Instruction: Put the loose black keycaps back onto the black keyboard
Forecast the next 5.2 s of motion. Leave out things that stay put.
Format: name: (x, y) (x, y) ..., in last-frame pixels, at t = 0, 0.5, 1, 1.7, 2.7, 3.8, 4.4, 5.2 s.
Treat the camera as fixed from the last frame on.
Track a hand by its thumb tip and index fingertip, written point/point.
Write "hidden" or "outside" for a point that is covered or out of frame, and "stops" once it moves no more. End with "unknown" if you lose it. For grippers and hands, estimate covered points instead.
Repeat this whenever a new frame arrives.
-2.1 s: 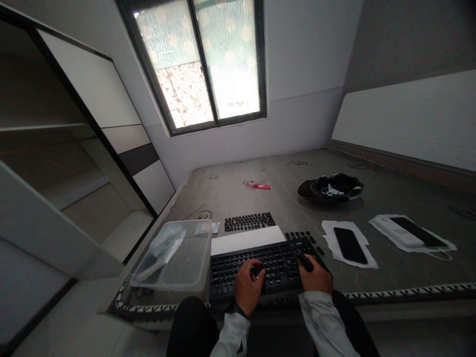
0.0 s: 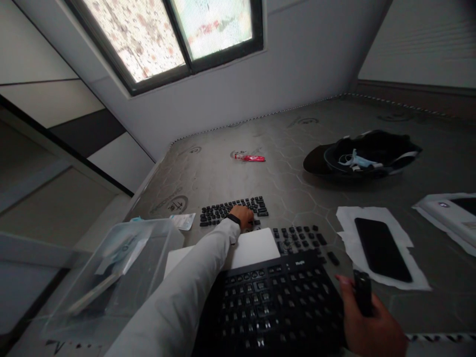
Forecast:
black keyboard: (264, 304) (263, 304) (260, 307) (236, 343) outside outside outside outside
black handheld prying tool: (363, 294) (362, 292) (359, 289) (400, 316) outside outside outside outside
left hand: (250, 227)/(249, 222) (251, 227)/(249, 221) (248, 220)/(247, 217) (219, 350)/(223, 331) outside/(232, 354) stops
right hand: (340, 279)/(342, 281) (344, 278)/(344, 280) (341, 277)/(342, 277) (369, 298)/(355, 294) outside (231, 339)/(238, 346) (233, 355)/outside (235, 339)/(234, 352)

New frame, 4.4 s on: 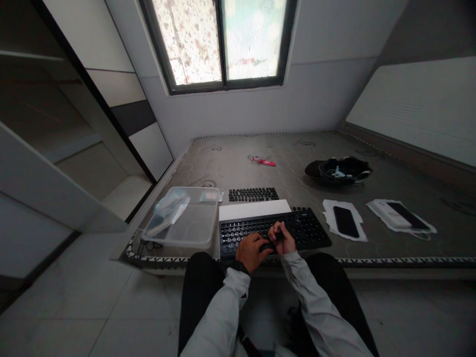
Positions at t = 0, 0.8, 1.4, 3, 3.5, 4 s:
right hand: (283, 223)/(277, 233) (281, 222)/(277, 233) (279, 221)/(275, 232) (273, 228)/(274, 239) (273, 231)/(275, 241) unknown

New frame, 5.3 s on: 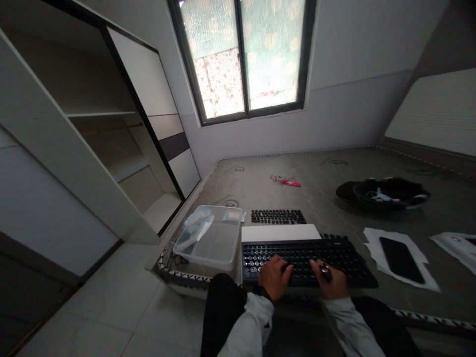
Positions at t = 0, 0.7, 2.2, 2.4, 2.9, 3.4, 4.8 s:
black handheld prying tool: (326, 272) (301, 271) stops
left hand: (291, 267)/(290, 269) (292, 272)/(291, 266) stops
right hand: (311, 263)/(313, 272) (300, 273)/(295, 268) (300, 273)/(292, 264) stops

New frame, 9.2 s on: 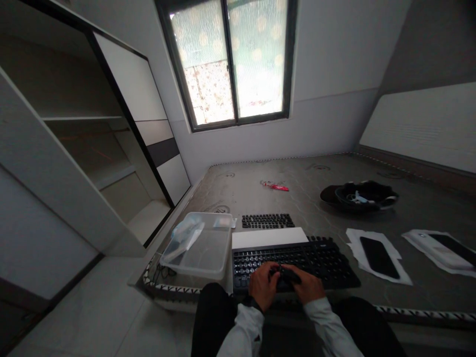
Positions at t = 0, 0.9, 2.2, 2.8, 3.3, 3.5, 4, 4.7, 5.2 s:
black handheld prying tool: (290, 276) (292, 274) (347, 260) (360, 264) (363, 265) (365, 267) (364, 265) (359, 263) (354, 261)
black keycap: hidden (274, 268) (274, 262) (270, 220) (277, 227) (277, 228) (278, 227) (286, 221) hidden
left hand: (276, 275)/(279, 267) (276, 271)/(278, 266) (277, 264)/(277, 262) (273, 220)/(269, 220) (275, 228)/(275, 228) (276, 228)/(276, 227) (278, 228)/(277, 227) (280, 219)/(275, 222) (238, 295)/(247, 279)
right hand: (291, 276)/(282, 267) (295, 275)/(284, 265) (340, 256)/(346, 261) (348, 254)/(356, 262) (351, 252)/(355, 260) (352, 254)/(354, 261) (353, 252)/(353, 260) (349, 252)/(351, 260) (347, 255)/(348, 259)

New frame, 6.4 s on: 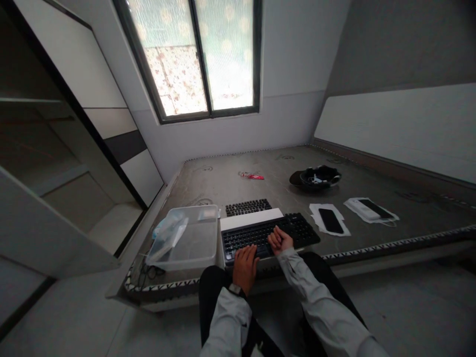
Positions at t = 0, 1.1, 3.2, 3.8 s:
black handheld prying tool: (279, 238) (271, 220) (267, 250) (269, 242)
right hand: (275, 227)/(281, 241) (261, 221)/(270, 232) (256, 246)/(262, 256) (263, 236)/(265, 245)

